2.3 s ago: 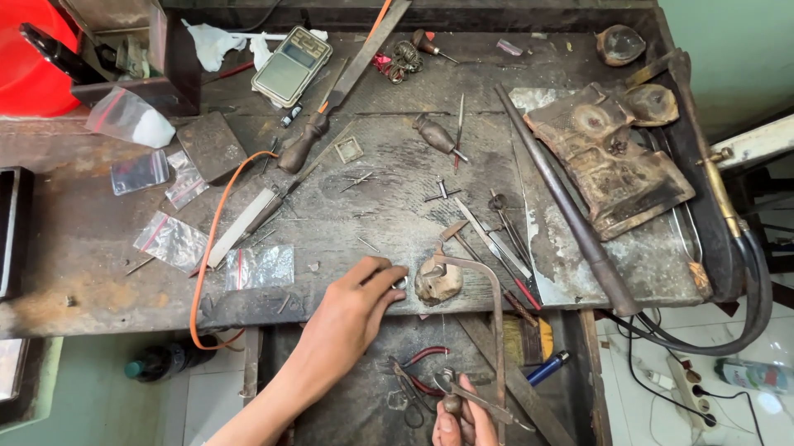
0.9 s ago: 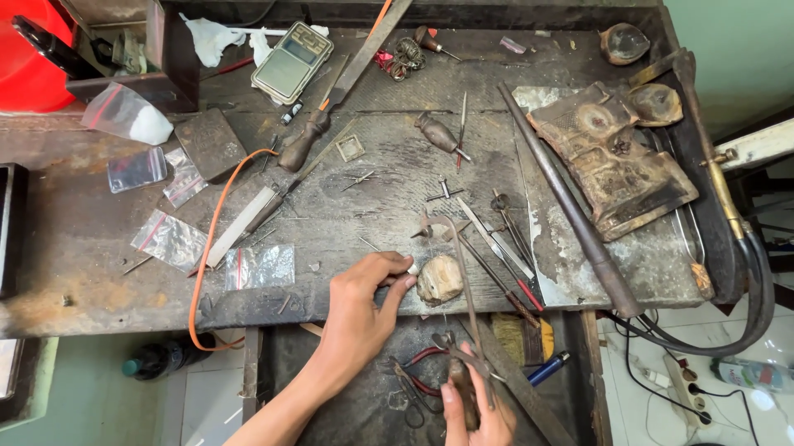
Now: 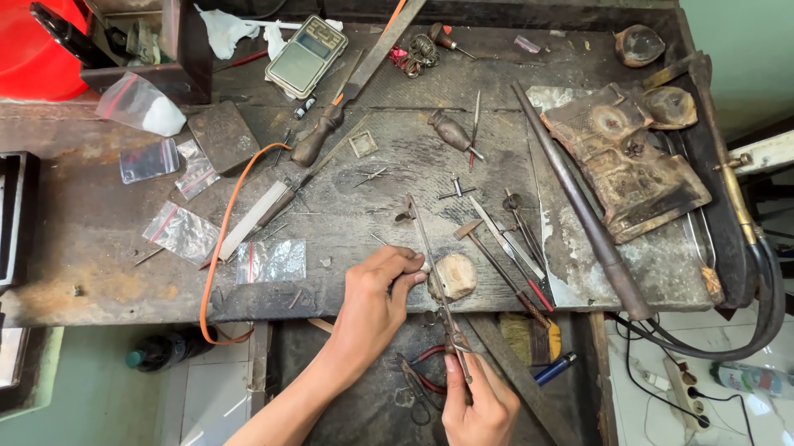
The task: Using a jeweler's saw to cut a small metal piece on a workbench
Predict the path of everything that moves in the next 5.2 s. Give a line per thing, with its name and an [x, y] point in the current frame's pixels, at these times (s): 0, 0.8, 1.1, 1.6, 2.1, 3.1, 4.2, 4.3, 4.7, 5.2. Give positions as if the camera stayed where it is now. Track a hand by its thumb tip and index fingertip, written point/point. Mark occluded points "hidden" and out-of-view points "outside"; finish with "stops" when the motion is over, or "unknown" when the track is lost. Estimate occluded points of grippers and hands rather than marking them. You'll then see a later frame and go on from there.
jeweler's saw: [443, 301] [436, 298] [440, 297] [461, 311] [449, 313] [450, 304] [451, 304] [451, 304] [451, 303] [438, 305]
small silver ring: [426, 266] [423, 266] [425, 266] [424, 274] [424, 278] [425, 282] stops
left hand: [421, 271]/[423, 269] [418, 269]/[423, 271] [419, 273]/[420, 269] [421, 283]/[422, 277] [419, 284]/[421, 279] [419, 286]/[420, 292] [421, 288]/[418, 295] [419, 290]/[421, 295] [419, 288]/[416, 301] [417, 290]/[414, 303]
right hand: [451, 360]/[457, 339] [449, 356]/[452, 324] [450, 357]/[452, 332] [464, 365]/[464, 352] [456, 372]/[460, 364] [454, 367]/[456, 350] [455, 368]/[455, 349] [455, 367]/[455, 346] [453, 365]/[456, 347] [448, 365]/[454, 340]

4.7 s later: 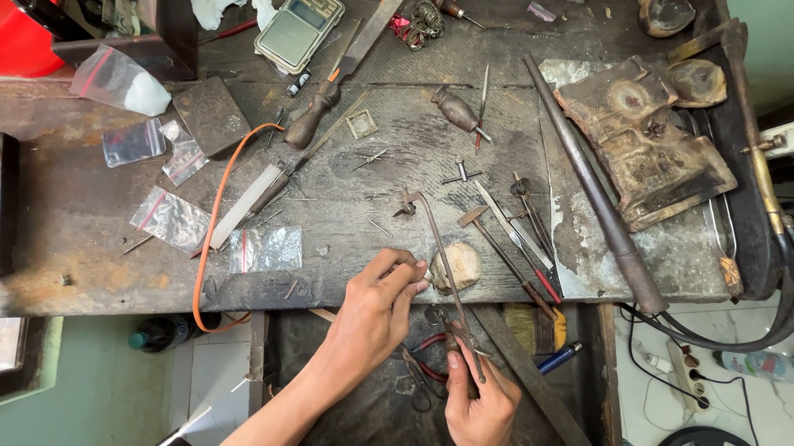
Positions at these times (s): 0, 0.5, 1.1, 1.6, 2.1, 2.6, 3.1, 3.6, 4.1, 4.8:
jeweler's saw: [453, 291] [439, 293] [445, 310] [435, 285] [424, 287] [426, 301] [462, 322] [474, 310] [469, 297] [451, 285]
left hand: [419, 278]/[415, 291] [416, 279]/[413, 293] [416, 280]/[415, 294] [415, 280]/[417, 291] [412, 280]/[410, 296] [414, 277]/[407, 297] [417, 280]/[417, 291] [421, 278]/[427, 268] [416, 278]/[424, 277] [408, 280]/[418, 286]
right hand: [454, 355]/[457, 337] [449, 355]/[455, 329] [453, 370]/[458, 350] [450, 349]/[451, 325] [454, 352]/[449, 322] [454, 362]/[450, 335] [470, 386]/[468, 360] [474, 372]/[472, 356] [471, 366]/[469, 348] [456, 349]/[454, 332]

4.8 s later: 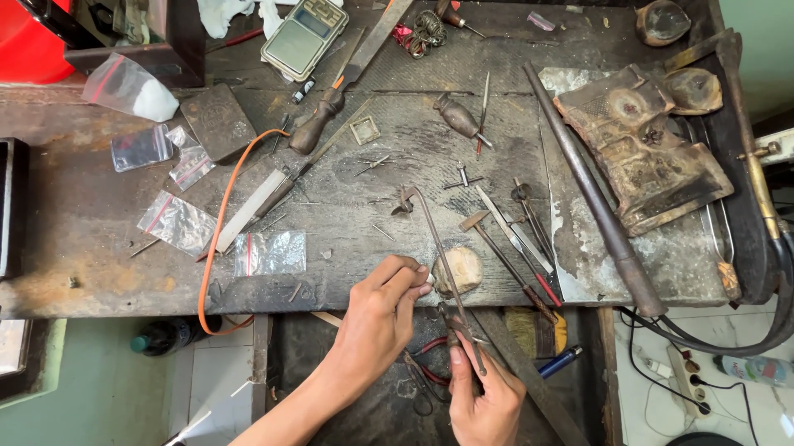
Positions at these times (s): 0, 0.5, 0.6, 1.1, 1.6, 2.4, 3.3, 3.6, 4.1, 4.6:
jeweler's saw: [453, 289] [447, 309] [448, 311] [443, 294] [444, 296] [462, 298] [444, 289] [447, 305] [445, 291] [455, 326]
right hand: [458, 352]/[456, 335] [460, 375]/[462, 364] [460, 377]/[461, 372] [453, 359]/[454, 346] [454, 362]/[454, 351] [467, 364]/[460, 345] [453, 356]/[456, 344] [458, 370]/[459, 359] [454, 356]/[451, 334] [463, 386]/[452, 392]

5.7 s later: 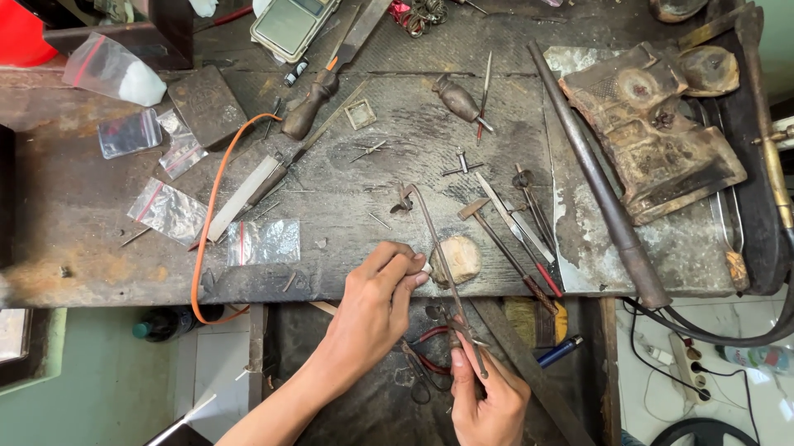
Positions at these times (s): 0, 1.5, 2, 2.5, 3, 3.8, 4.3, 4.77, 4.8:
jeweler's saw: [452, 285] [460, 293] [452, 288] [439, 284] [444, 295] [452, 306] [455, 294] [443, 290] [442, 290]
right hand: [459, 353]/[455, 335] [470, 363]/[464, 343] [464, 358]/[460, 336] [457, 350]/[457, 328] [458, 360]/[458, 337] [470, 373]/[459, 361] [469, 365]/[464, 352] [460, 358]/[460, 349] [460, 358]/[460, 348]

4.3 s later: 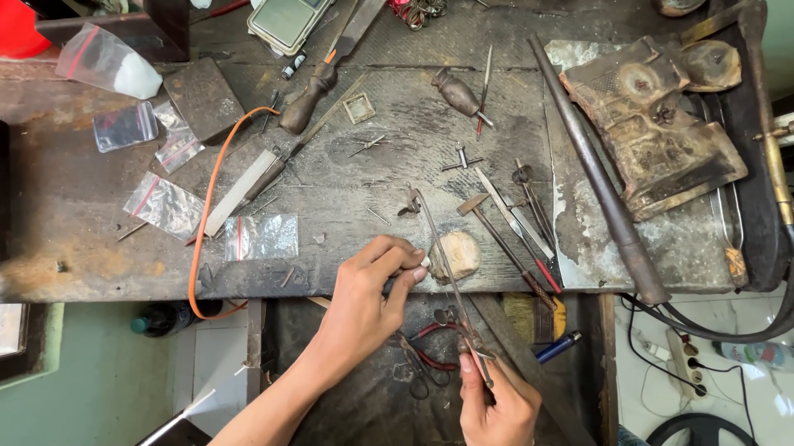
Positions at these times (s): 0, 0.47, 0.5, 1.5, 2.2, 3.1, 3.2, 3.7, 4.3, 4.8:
jeweler's saw: [454, 290] [441, 286] [441, 286] [454, 310] [461, 313] [441, 288] [443, 294] [452, 312] [454, 300] [445, 292]
left hand: [420, 268]/[419, 270] [412, 269]/[418, 276] [410, 269]/[418, 276] [412, 270]/[412, 288] [413, 269]/[414, 282] [413, 272]/[418, 278] [414, 271]/[417, 279] [411, 271]/[411, 288] [419, 271]/[422, 262] [417, 269]/[420, 273]
right hand: [467, 360]/[462, 348] [458, 353]/[458, 345] [458, 353]/[458, 343] [470, 374]/[466, 366] [475, 378]/[469, 356] [455, 357]/[454, 348] [457, 363]/[456, 346] [468, 378]/[460, 377] [467, 369]/[463, 391] [463, 361]/[459, 356]

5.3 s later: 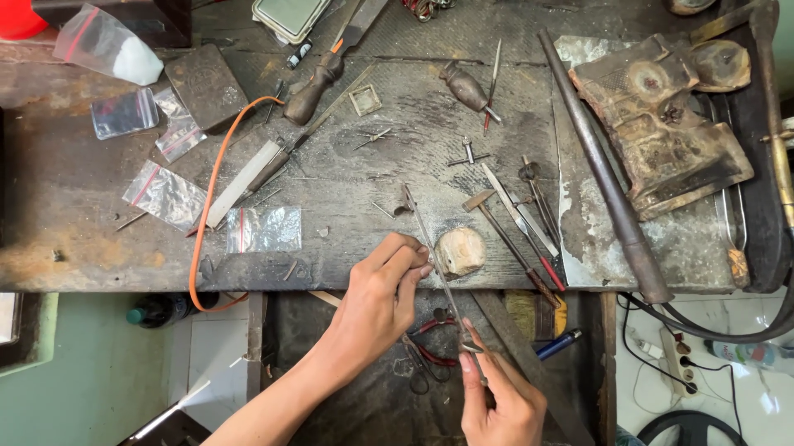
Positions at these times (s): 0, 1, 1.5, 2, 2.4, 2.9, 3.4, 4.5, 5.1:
jeweler's saw: [445, 287] [480, 296] [529, 296] [537, 298] [535, 297] [509, 291] [455, 310] [512, 293] [483, 283]
small silver ring: [431, 259] [434, 259] [428, 256] [405, 251] [405, 251] [405, 251] [405, 251] [438, 259] [440, 255]
flat white stick: [243, 183] [243, 183] [243, 183] [243, 183] [243, 183] [246, 176] [398, 329] [259, 201] [259, 201]
left hand: [418, 266]/[419, 275] [426, 266]/[423, 272] [425, 270]/[423, 251] [425, 303]/[403, 307] [320, 252]/[316, 224] [232, 207]/[225, 175] [384, 347]/[404, 323] [437, 266]/[440, 252] [439, 262]/[440, 248]
right hand: [465, 353]/[464, 337] [495, 370]/[494, 346] [516, 368]/[522, 342] [513, 368]/[519, 342] [507, 370]/[512, 338] [496, 377]/[494, 343] [463, 385]/[456, 359] [480, 376]/[503, 336] [468, 364]/[469, 341]

